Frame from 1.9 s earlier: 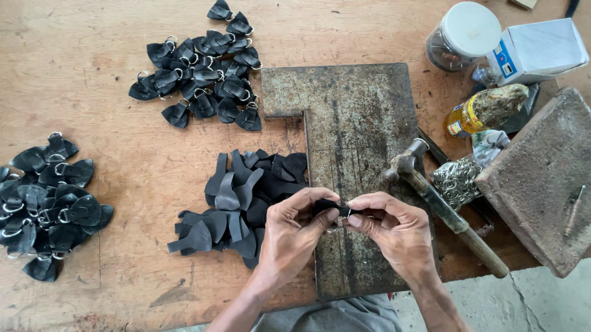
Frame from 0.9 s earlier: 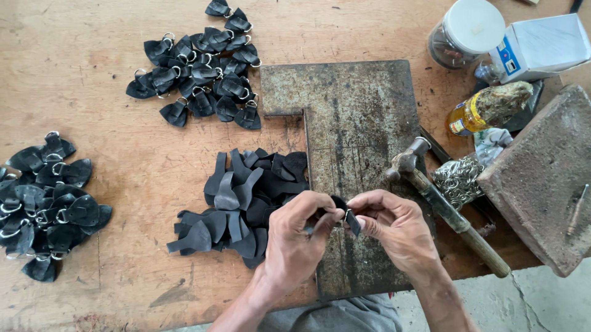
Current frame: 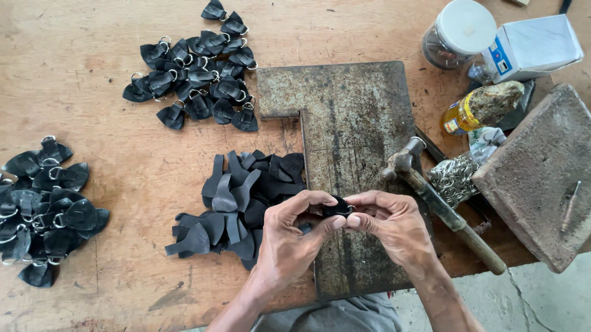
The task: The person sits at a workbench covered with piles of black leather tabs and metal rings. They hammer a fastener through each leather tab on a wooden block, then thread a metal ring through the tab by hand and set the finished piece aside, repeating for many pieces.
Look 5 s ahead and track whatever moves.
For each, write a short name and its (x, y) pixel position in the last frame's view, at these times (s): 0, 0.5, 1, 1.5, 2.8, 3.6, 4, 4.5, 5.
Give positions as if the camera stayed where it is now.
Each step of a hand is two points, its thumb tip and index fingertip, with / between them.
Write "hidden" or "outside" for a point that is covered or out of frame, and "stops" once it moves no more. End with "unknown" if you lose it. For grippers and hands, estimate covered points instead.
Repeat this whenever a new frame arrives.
black leather tab with metal ring: (336, 207) (338, 204) (339, 202) (340, 203) (337, 206) (332, 215) (333, 222) (331, 224) (330, 237)
left hand: (342, 221)/(335, 204) (309, 192)/(313, 183) (307, 191)/(314, 184) (305, 191)/(314, 185) (334, 213)/(338, 203) (327, 224)/(327, 213) (326, 229)/(328, 222) (328, 230)/(330, 221) (325, 243)/(329, 237)
right hand: (353, 219)/(347, 199) (354, 209)/(349, 194) (354, 206)/(351, 194) (355, 205)/(352, 194) (349, 210)/(348, 201) (341, 222)/(340, 208) (346, 227)/(352, 227) (345, 230)/(340, 219) (338, 238)/(340, 237)

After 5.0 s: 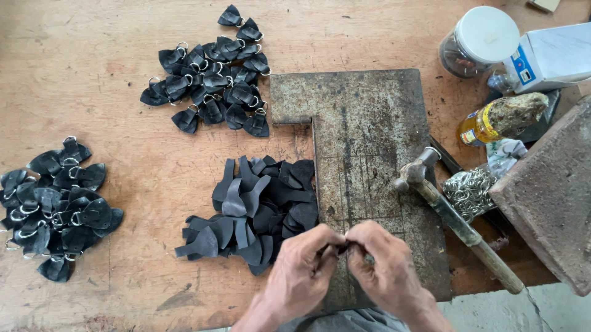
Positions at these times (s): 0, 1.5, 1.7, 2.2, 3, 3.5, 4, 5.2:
black leather tab with metal ring: (340, 247) hidden (222, 122) stops
small glass jar of amber glue: (475, 129) (475, 129) (475, 129) (431, 230) (437, 248) (413, 234) (419, 217) (419, 217)
yellow lid crusted with dried glue: (514, 113) (514, 113) (514, 113) (483, 237) (551, 177) (561, 176) stops
ball-peen hammer with wooden handle: (456, 221) (456, 221) (456, 221) (456, 221) (456, 221) (450, 220) (455, 196) (451, 207)
left hand: (335, 252)/(338, 245) (254, 142)/(266, 105) (305, 178)/(324, 146) (435, 273)/(420, 208) (438, 283)/(426, 230) (406, 257)/(400, 204) (370, 212)/(354, 172) (297, 190)/(301, 176)
right hand: (348, 246)/(349, 245) (468, 178)/(513, 165) (497, 120)/(576, 90) (449, 238)/(472, 217) (513, 172)/(573, 149) (415, 220)/(435, 185) (432, 188)/(451, 172) (443, 232)/(473, 204)

